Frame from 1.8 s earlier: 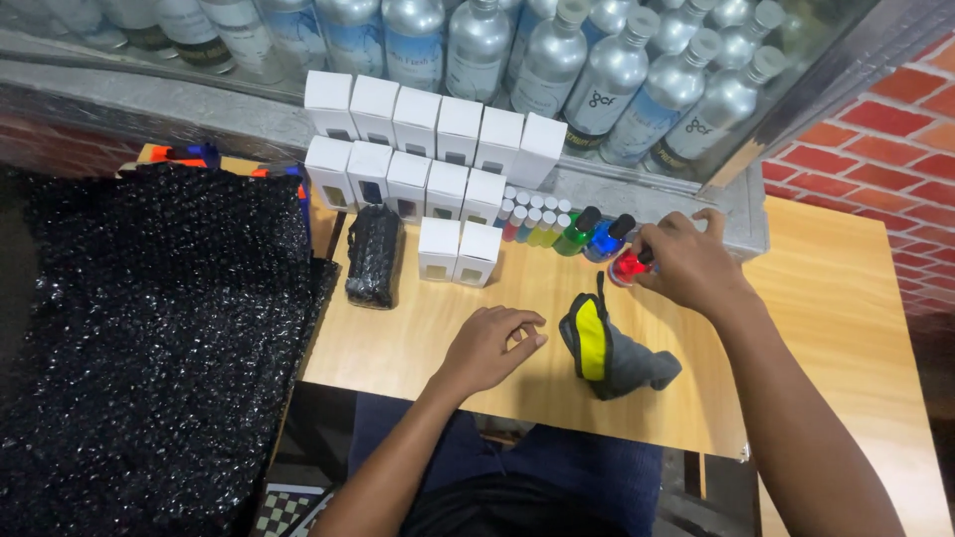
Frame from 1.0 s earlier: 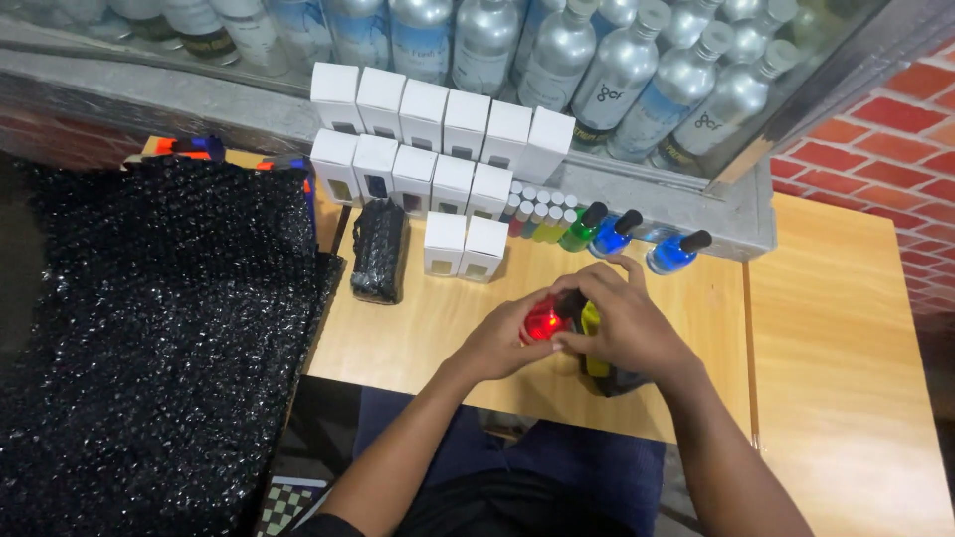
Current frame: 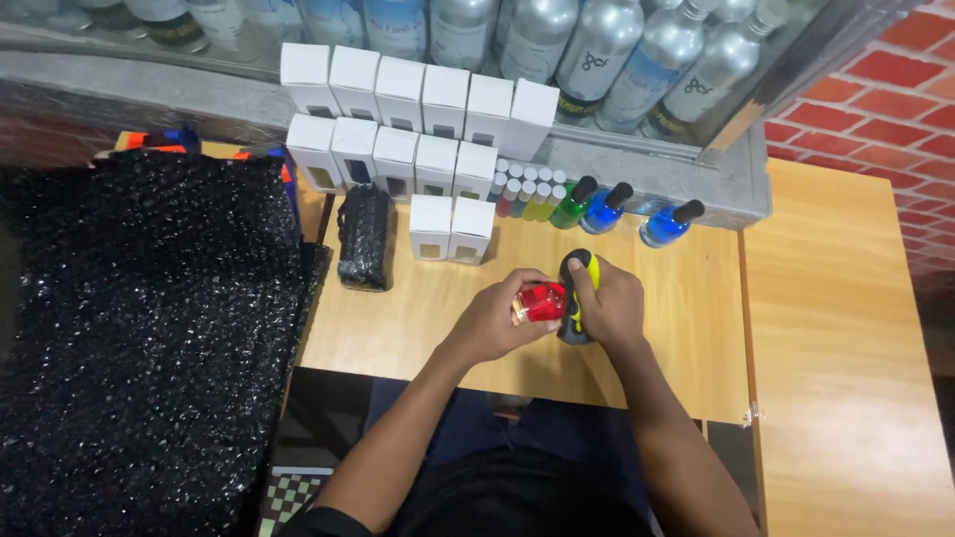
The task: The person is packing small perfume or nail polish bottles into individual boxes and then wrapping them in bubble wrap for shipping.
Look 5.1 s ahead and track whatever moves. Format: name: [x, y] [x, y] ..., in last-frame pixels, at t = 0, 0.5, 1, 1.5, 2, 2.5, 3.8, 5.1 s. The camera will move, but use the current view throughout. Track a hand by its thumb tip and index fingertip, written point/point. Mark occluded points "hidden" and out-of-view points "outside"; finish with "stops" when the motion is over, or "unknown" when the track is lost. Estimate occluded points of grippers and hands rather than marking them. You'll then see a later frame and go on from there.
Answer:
grey and yellow cleaning cloth: [579, 294] [581, 305] [566, 292] [566, 286] [569, 284] [534, 290] [524, 292] [536, 290]
left hand: [556, 332]/[546, 283] [551, 307]/[538, 278] [552, 315]/[535, 277] [555, 329]/[538, 275] [546, 335]/[532, 293] [549, 331]/[532, 316] [553, 335]/[531, 321] [542, 336]/[533, 323]
right hand: [568, 261]/[579, 289] [584, 275]/[586, 304] [556, 300]/[556, 291] [580, 260]/[562, 293] [552, 282]/[581, 269] [526, 285]/[528, 259] [495, 319]/[511, 273] [491, 299]/[499, 278]

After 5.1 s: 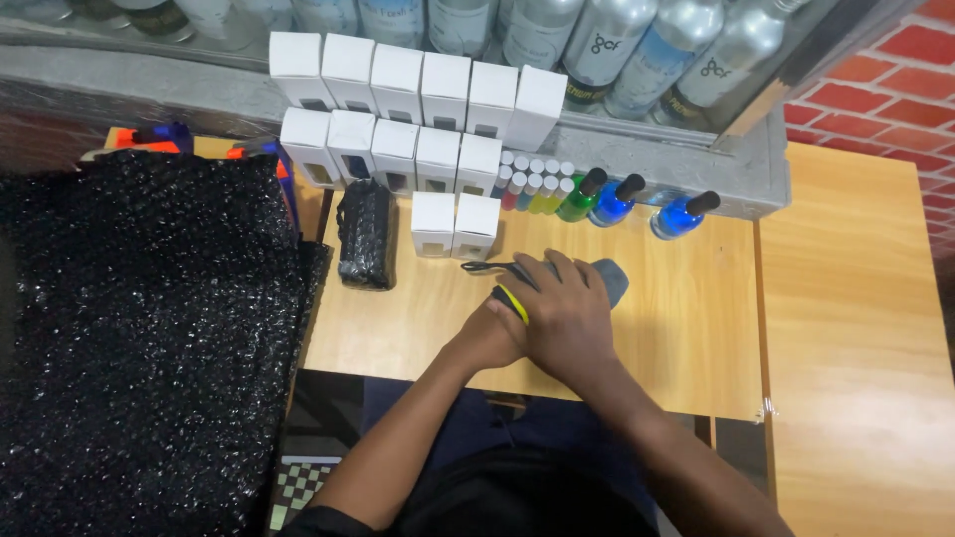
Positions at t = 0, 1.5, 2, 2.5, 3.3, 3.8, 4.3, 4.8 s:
red glass bottle with black cap: hidden hidden [544, 314] [552, 296] hidden hidden hidden hidden
grey and yellow cleaning cloth: [540, 294] [537, 299] [560, 282] [595, 274] [563, 282] [574, 280] [556, 275] [561, 272]
left hand: [548, 336]/[537, 323] [561, 343]/[558, 297] [556, 345]/[554, 305] [568, 327]/[561, 271] [576, 287]/[576, 263] [576, 314]/[579, 292] [570, 316]/[583, 281] [560, 305]/[564, 305]
right hand: [494, 302]/[502, 280] [504, 305]/[513, 288] [549, 264]/[533, 267] [620, 245]/[582, 244] [528, 281]/[544, 260] [558, 282]/[561, 256] [530, 281]/[548, 262] [544, 272]/[550, 260]

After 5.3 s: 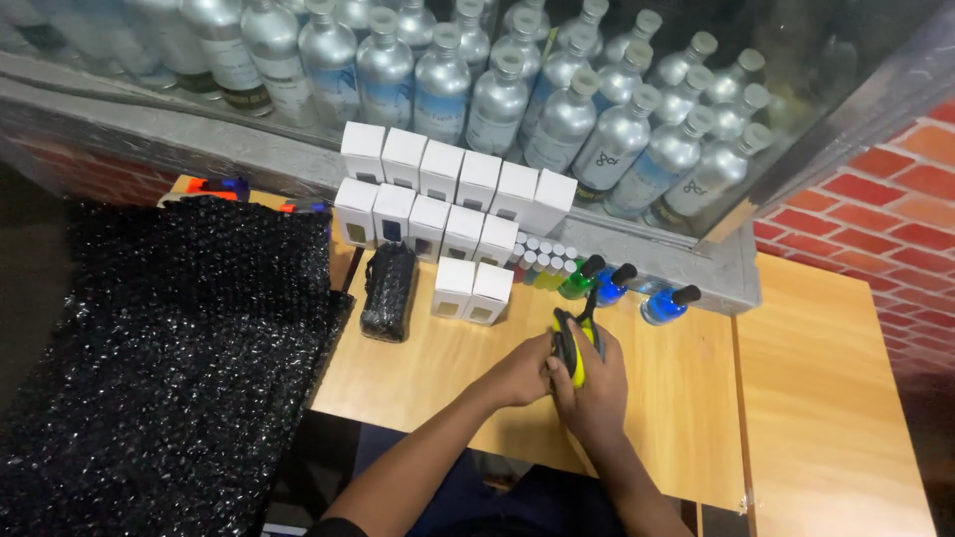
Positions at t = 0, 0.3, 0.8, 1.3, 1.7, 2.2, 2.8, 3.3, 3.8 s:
grey and yellow cleaning cloth: [576, 345] [583, 358] [561, 341] [578, 350] [596, 353] [575, 354] [628, 352] [569, 354] [578, 360]
left hand: [568, 370]/[572, 364] [566, 382]/[577, 354] [576, 386]/[581, 345] [570, 380]/[574, 344] [573, 377]/[574, 334] [561, 385]/[560, 378] [572, 381]/[551, 383] stops
right hand: [552, 359]/[571, 321] [562, 373]/[578, 338] [540, 346]/[548, 322] [552, 351]/[582, 338] [568, 351]/[605, 340] [544, 363]/[590, 322] [566, 360]/[635, 323] [531, 362]/[586, 322] [533, 374]/[579, 331]

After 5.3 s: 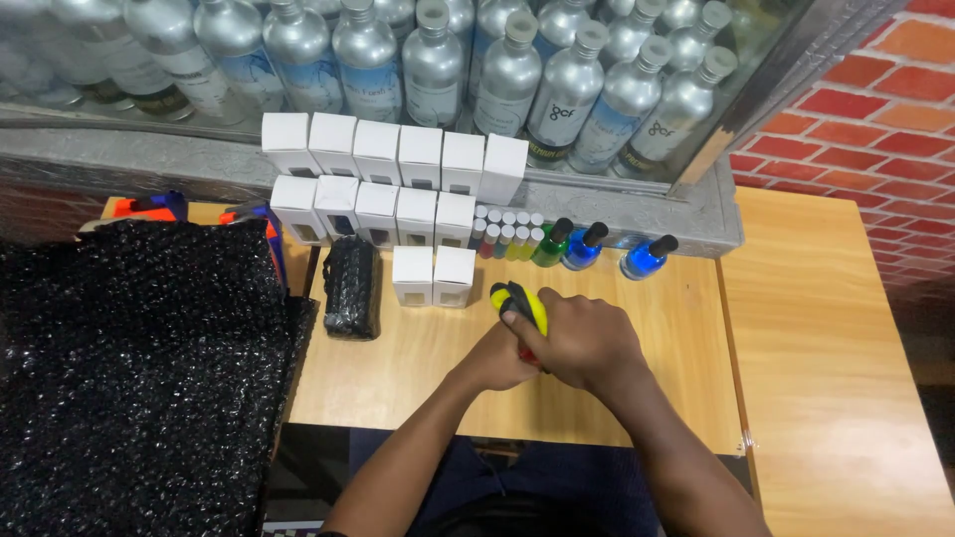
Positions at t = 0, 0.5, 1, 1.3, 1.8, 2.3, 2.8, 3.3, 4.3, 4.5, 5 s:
red glass bottle with black cap: [527, 352] [532, 352] [537, 330] [536, 334] [534, 340] [556, 333] stops
grey and yellow cleaning cloth: [522, 309] [542, 315] [583, 305] [529, 325] [549, 303] [591, 301] [602, 324] [596, 319] stops
left hand: [546, 371]/[552, 338] [551, 365]/[539, 360] [548, 355]/[526, 362] [549, 361]/[532, 366] [551, 360]/[523, 364] [571, 357]/[550, 352] [572, 361]/[560, 314] [562, 355]/[554, 309] [569, 357]/[557, 316] [566, 355]/[556, 323] [568, 354]/[557, 324]
right hand: [514, 320]/[546, 327] [527, 322]/[554, 334] [557, 310]/[573, 315] [515, 354]/[516, 298] [532, 320]/[550, 304] [577, 304]/[582, 342] [587, 309]/[586, 327] [587, 311]/[590, 320] [579, 320]/[578, 313] stops

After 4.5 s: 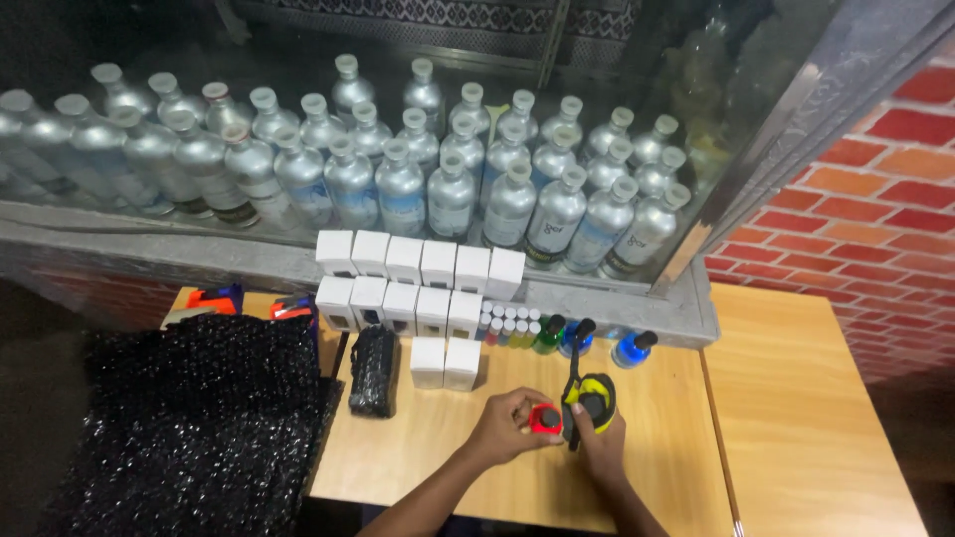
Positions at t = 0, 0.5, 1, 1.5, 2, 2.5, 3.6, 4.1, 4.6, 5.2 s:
grey and yellow cleaning cloth: [591, 404] [591, 402] [595, 401] [593, 400] [591, 401] [596, 399] [560, 401] [582, 396] [535, 405] [554, 409]
left hand: [559, 440]/[552, 409] [562, 439]/[552, 410] [563, 440]/[556, 406] [562, 443]/[557, 406] [566, 443]/[560, 402] [567, 449]/[559, 399] [552, 436]/[550, 400] [562, 438]/[558, 398] [554, 438]/[547, 413] [544, 448]/[548, 375]
right hand: [575, 405]/[577, 398] [574, 406]/[575, 398] [575, 403]/[579, 393] [574, 403]/[577, 395] [574, 403]/[579, 398] [592, 396]/[595, 391] [530, 412]/[553, 387] [574, 401]/[575, 399] [519, 417]/[526, 386] [525, 423]/[551, 388]

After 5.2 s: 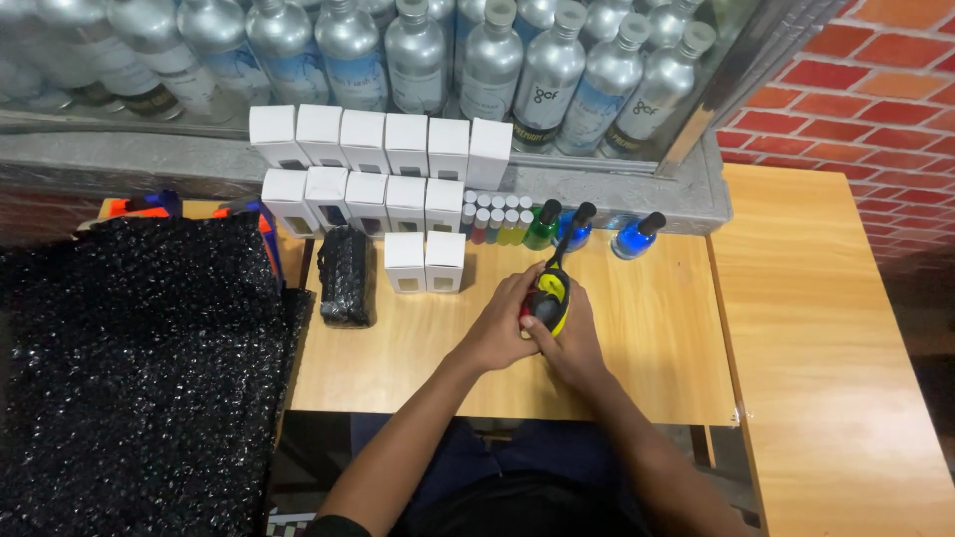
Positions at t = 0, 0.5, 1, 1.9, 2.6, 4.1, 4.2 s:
grey and yellow cleaning cloth: [549, 301] [608, 279] [532, 296] [568, 310] [535, 303] [583, 335] [583, 335]
left hand: [540, 344]/[542, 266] [553, 343]/[538, 262] [551, 338]/[523, 250] [557, 343]/[547, 269] [546, 331]/[546, 277] [546, 339]/[540, 260] [552, 339]/[545, 271]
right hand: [518, 317]/[545, 281] [587, 291]/[605, 268] [503, 301]/[513, 282] [571, 315]/[567, 303] [511, 319]/[529, 295] [531, 320]/[536, 301] [550, 303]/[558, 284]

